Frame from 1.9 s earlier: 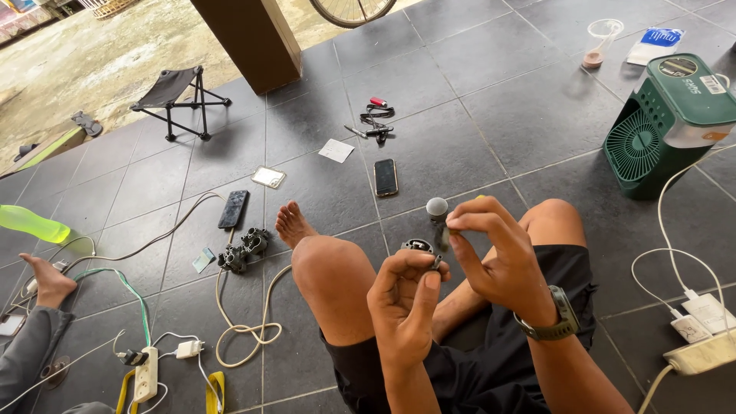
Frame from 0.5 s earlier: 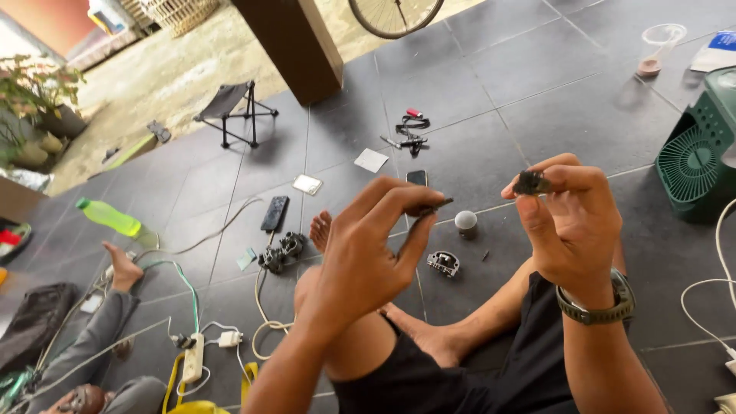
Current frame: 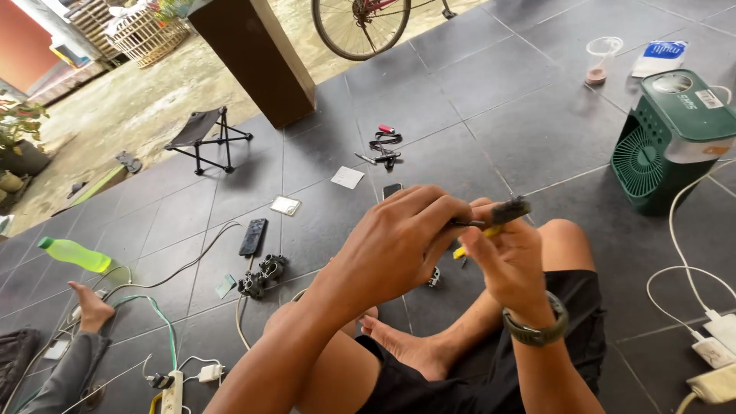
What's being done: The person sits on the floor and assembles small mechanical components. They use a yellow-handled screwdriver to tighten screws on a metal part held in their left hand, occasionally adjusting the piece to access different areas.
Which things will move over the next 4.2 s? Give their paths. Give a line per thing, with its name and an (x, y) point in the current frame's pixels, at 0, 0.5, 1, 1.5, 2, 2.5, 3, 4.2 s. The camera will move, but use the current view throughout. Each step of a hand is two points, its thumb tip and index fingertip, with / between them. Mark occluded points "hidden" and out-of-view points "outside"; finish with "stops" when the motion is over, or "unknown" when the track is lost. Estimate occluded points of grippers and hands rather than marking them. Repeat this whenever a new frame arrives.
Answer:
yellow-handled screwdriver tool: (497, 219) (493, 235) (512, 243) (502, 238) (502, 240) (498, 237) (488, 245) (454, 256)
small metal screw: (465, 223) (469, 230) (474, 237) (464, 233) (459, 234) (457, 237) (446, 246) (441, 252)
left hand: (460, 225)/(465, 218) (434, 245)/(491, 225) (476, 241)/(475, 236) (471, 241)/(468, 229) (463, 239)/(459, 236) (459, 240)/(460, 234) (443, 248)/(454, 242) (441, 254)/(437, 253)
right hand: (468, 231)/(463, 221) (479, 242)/(458, 250) (488, 249)/(474, 244) (483, 240)/(470, 250) (470, 243)/(465, 249) (465, 247)/(456, 243) (449, 254)/(445, 247) (462, 258)/(453, 240)

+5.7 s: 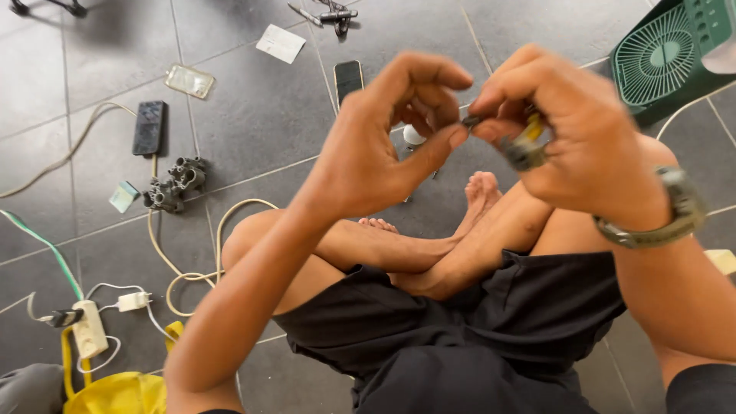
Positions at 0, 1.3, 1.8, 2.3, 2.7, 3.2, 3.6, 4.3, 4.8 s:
yellow-handled screwdriver tool: (527, 140) (447, 147) (446, 150) (462, 139) (517, 113) (493, 124) (439, 148) (423, 160) (423, 160)
small metal screw: (470, 121) (418, 142) (414, 147) (431, 141) (481, 104) (458, 115) (413, 154) (402, 165) (401, 167)
left hand: (462, 126)/(465, 87) (421, 142)/(419, 113) (420, 147)/(411, 115) (437, 144)/(432, 110) (402, 210)/(413, 164) (401, 195)/(402, 167) (404, 194)/(395, 161) (404, 197)/(413, 188) (403, 198)/(410, 192)
right hand: (475, 121)/(482, 112) (429, 132)/(440, 151) (424, 138)/(431, 152) (439, 125)/(450, 149) (496, 97)/(493, 120) (468, 117)/(473, 112) (419, 156)/(415, 148) (409, 165)/(403, 161) (408, 165)/(404, 162)

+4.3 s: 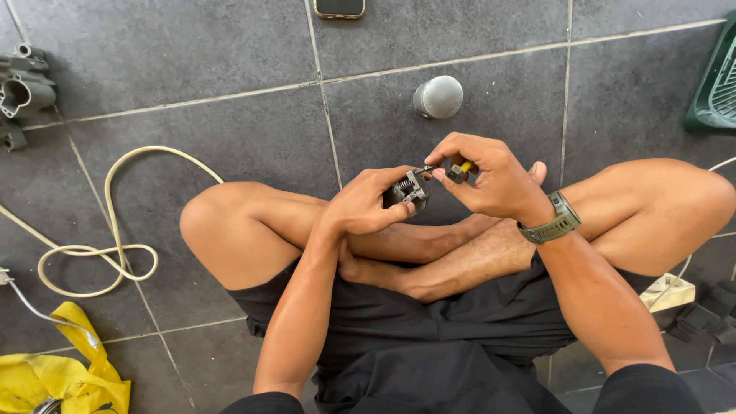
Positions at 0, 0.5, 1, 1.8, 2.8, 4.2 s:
left hand: (414, 207)/(425, 185) (412, 208)/(419, 191) (413, 208)/(413, 194) (411, 209)/(409, 197) (412, 209)/(409, 198) (415, 209)/(403, 203)

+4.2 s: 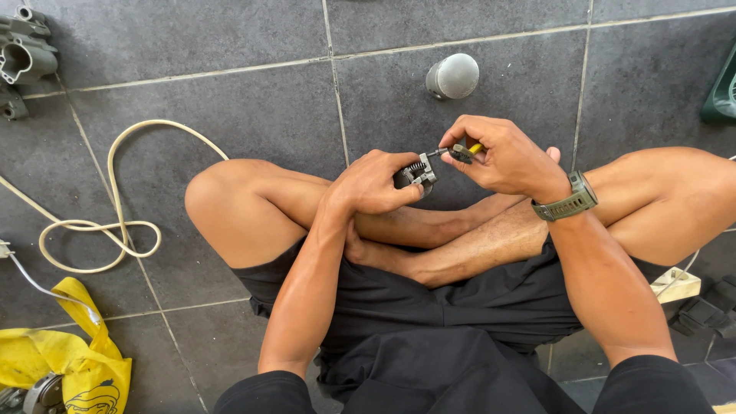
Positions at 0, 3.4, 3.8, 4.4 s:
left hand: (425, 190)/(412, 184) (424, 183)/(417, 170) stops

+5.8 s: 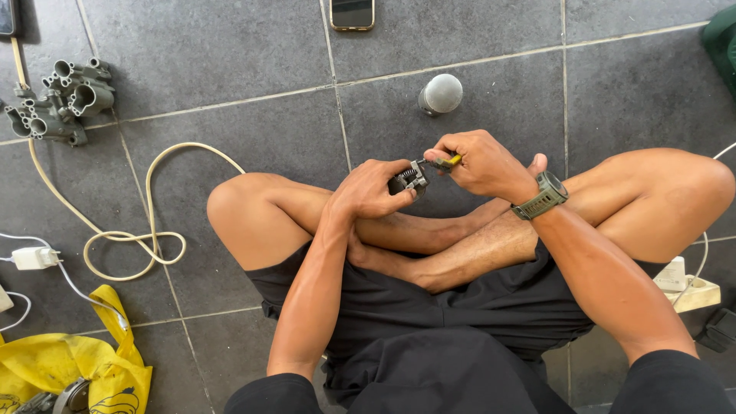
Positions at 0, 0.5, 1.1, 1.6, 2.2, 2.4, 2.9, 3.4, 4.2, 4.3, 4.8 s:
yellow-handled screwdriver tool: (447, 162) (449, 162) (448, 162) (447, 162) (459, 146) (448, 162) stops
right hand: (430, 153)/(437, 165) (429, 157)/(432, 163) (428, 160)/(429, 160) (429, 165)/(426, 159) (437, 153)/(434, 143) (439, 167)/(430, 159) (436, 163)/(429, 153) (431, 157)/(435, 164) (427, 163)/(427, 159) (431, 164)/(431, 162) (429, 161)/(427, 156)

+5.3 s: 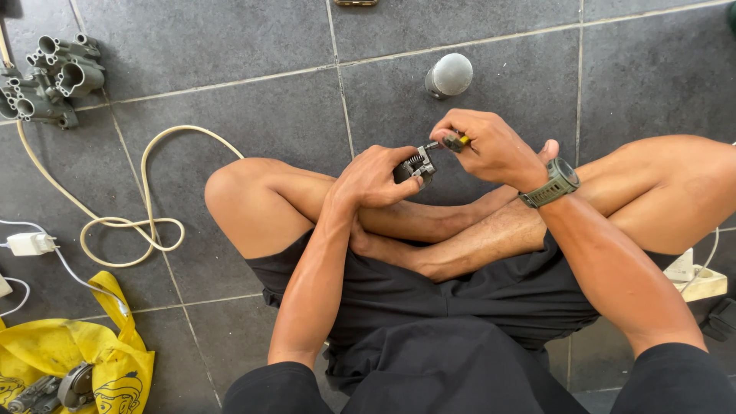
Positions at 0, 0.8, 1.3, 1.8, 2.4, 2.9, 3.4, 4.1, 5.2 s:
yellow-handled screwdriver tool: (455, 143) (449, 151) (451, 151) (451, 147) (450, 147) (450, 151) (450, 152) (450, 150) (443, 154)
right hand: (434, 137)/(442, 145) (440, 152)/(433, 144) (433, 150)/(433, 147) (436, 148)/(434, 149) (437, 143)/(435, 148) (444, 150)/(435, 146) (436, 151)/(434, 150) (434, 151)/(435, 153) (431, 142)/(443, 155)

